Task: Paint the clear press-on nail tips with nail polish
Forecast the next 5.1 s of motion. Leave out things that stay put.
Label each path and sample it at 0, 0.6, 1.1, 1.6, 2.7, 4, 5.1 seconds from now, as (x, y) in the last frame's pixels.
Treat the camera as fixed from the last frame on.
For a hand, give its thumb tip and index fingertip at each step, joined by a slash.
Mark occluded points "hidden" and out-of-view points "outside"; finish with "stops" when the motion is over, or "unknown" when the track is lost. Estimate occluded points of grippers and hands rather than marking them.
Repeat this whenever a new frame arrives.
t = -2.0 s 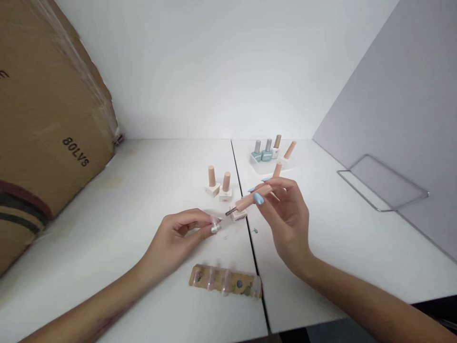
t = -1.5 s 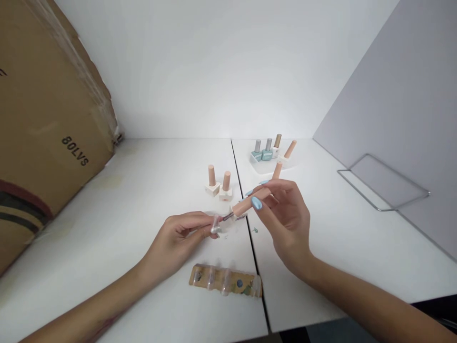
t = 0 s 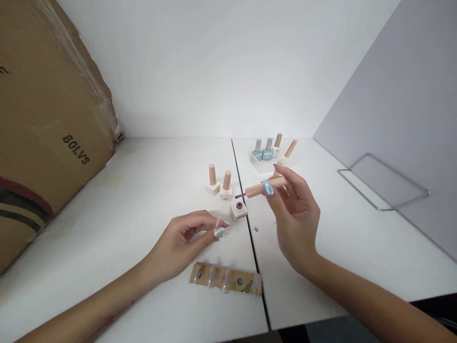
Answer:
peach nail polish brush cap: (261, 189) (240, 200) (237, 210) (239, 210) (260, 192) (246, 213) (253, 197)
clear nail tip on a small stand: (218, 227) (210, 223) (212, 224) (215, 225) (214, 219) (221, 230) (221, 229)
left hand: (219, 229)/(227, 233) (220, 230)/(210, 232) (221, 226)/(210, 237) (222, 227)/(212, 236) (218, 224)/(227, 216) (222, 229)/(224, 232) (222, 229)/(223, 232)
right hand: (269, 188)/(276, 173) (232, 234)/(244, 210) (233, 227)/(243, 223) (229, 229)/(243, 219) (245, 208)/(262, 199) (250, 210)/(253, 199) (262, 193)/(263, 191)

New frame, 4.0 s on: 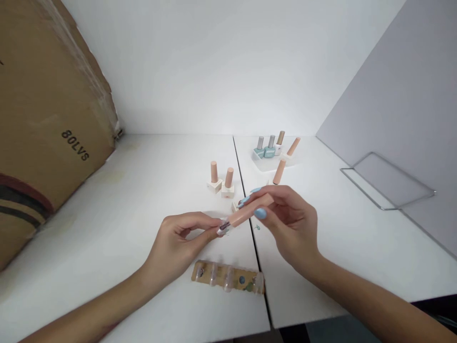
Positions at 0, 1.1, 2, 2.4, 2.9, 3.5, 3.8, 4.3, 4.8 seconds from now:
peach nail polish brush cap: (248, 211) (255, 195) (257, 196) (256, 196) (258, 197) (249, 218) (262, 192) (263, 192) (245, 213)
clear nail tip on a small stand: (222, 228) (222, 227) (220, 227) (220, 227) (221, 226) (222, 229) (221, 220) (219, 211) (221, 219)
left hand: (223, 227)/(225, 230) (223, 227)/(224, 231) (223, 227)/(224, 231) (222, 228)/(224, 233) (223, 229)/(225, 233) (222, 228)/(225, 232) (221, 224)/(224, 225) (217, 220)/(214, 219) (215, 224)/(216, 225)
right hand: (253, 208)/(256, 196) (265, 191)/(265, 188) (267, 192)/(267, 191) (266, 194)/(268, 191) (267, 196)/(272, 188) (254, 214)/(260, 202) (270, 187)/(275, 187) (272, 185)/(275, 185) (251, 216)/(249, 206)

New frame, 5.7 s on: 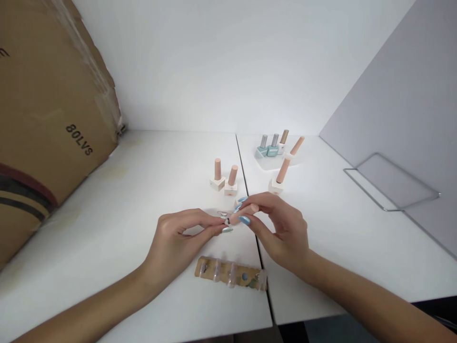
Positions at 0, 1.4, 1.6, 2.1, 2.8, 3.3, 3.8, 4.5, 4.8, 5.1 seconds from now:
peach nail polish brush cap: (242, 214) (258, 202) (267, 193) (266, 197) (257, 203) (262, 197) (265, 195) (260, 207) (260, 211) (270, 193)
left hand: (222, 226)/(224, 227) (229, 216)/(232, 217) (227, 216)/(231, 216) (229, 217)/(232, 220) (229, 219)/(230, 223) (227, 220)/(231, 226) (225, 221)/(231, 224) (229, 221)/(233, 225) stops
right hand: (247, 215)/(244, 207) (264, 202)/(269, 191) (277, 191)/(280, 184) (276, 197)/(281, 188) (265, 200)/(268, 192) (270, 194)/(273, 189) (273, 195)/(278, 187) (267, 205)/(270, 195) (268, 204)/(271, 194) (280, 191)/(282, 186)

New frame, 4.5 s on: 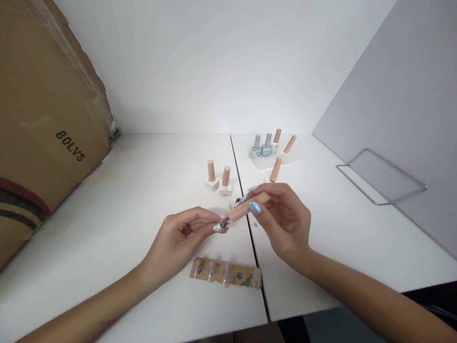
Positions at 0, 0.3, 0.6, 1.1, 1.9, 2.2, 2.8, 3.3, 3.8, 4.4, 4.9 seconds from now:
peach nail polish brush cap: (246, 208) (247, 212) (256, 193) (249, 210) (248, 212) (254, 197) (243, 219) (246, 209) (253, 196) (252, 188) (242, 194)
clear nail tip on a small stand: (223, 225) (222, 224) (221, 223) (220, 225) (220, 224) (220, 224) (222, 230) (224, 229) (224, 229) (219, 215) (216, 216)
left hand: (220, 222)/(224, 226) (221, 222)/(223, 227) (221, 223)/(223, 228) (221, 223)/(220, 231) (222, 224)/(218, 235) (222, 223)/(218, 233) (222, 226)/(221, 234) (220, 226)/(221, 235) (219, 226)/(222, 235) (217, 220)/(217, 222) (213, 221)/(213, 219)
right hand: (253, 205)/(255, 196) (255, 205)/(256, 194) (266, 191)/(267, 187) (258, 204)/(259, 195) (256, 208)/(259, 198) (264, 194)/(265, 190) (251, 214)/(254, 204) (252, 206)/(255, 197) (259, 193)/(264, 189) (255, 185)/(258, 184) (240, 196)/(238, 189)

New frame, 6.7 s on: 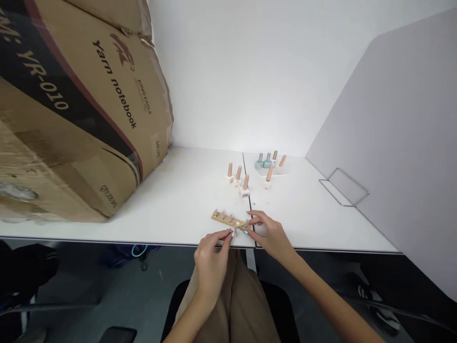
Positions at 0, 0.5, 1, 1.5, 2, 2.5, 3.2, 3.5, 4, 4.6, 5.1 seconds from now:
clear nail tip on a small stand: (247, 226) hidden hidden hidden (246, 226) (248, 183) (236, 172) (234, 176) (235, 177) stops
left hand: (228, 235)/(230, 233) (235, 231)/(238, 229) (235, 228)/(237, 226) (234, 232)/(235, 229) (189, 230)/(192, 226) (211, 168)/(214, 180) (239, 169)/(234, 168) (234, 173)/(231, 177) (226, 164)/(224, 180) (230, 169)/(231, 172) (230, 174)/(226, 178)
right hand: (248, 229)/(247, 215) (250, 230)/(249, 216) (250, 232)/(249, 216) (249, 231)/(248, 214) (251, 226)/(246, 214) (254, 182)/(253, 168) (242, 170)/(237, 159) (240, 176)/(237, 163) (240, 177)/(239, 166) (243, 174)/(247, 165) (243, 177)/(247, 167)

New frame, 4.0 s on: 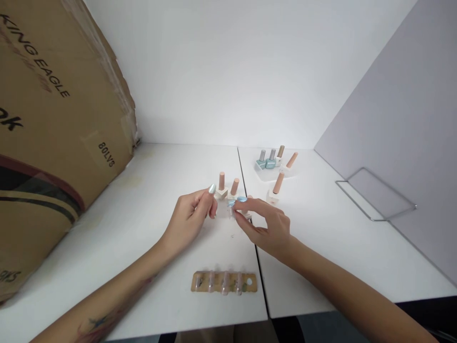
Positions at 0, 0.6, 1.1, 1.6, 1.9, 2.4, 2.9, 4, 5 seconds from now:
clear nail tip on a small stand: (231, 205) (237, 207) (236, 206) (239, 205) (240, 205) (240, 206) (237, 207) (237, 211) (225, 199)
left hand: (213, 189)/(211, 217) (221, 196)/(223, 200) (223, 203)/(215, 212) (214, 195)/(204, 206) (202, 180)/(199, 186) (193, 176)/(197, 173) (202, 181)/(201, 195) (233, 221)/(238, 201) (224, 203)/(227, 198)
right hand: (240, 213)/(239, 205) (245, 211)/(254, 200) (244, 211)/(252, 199) (246, 210)/(256, 196) (246, 210)/(256, 196) (247, 212)/(254, 199) (245, 212)/(253, 199) (242, 213)/(256, 197) (248, 201)/(248, 196)

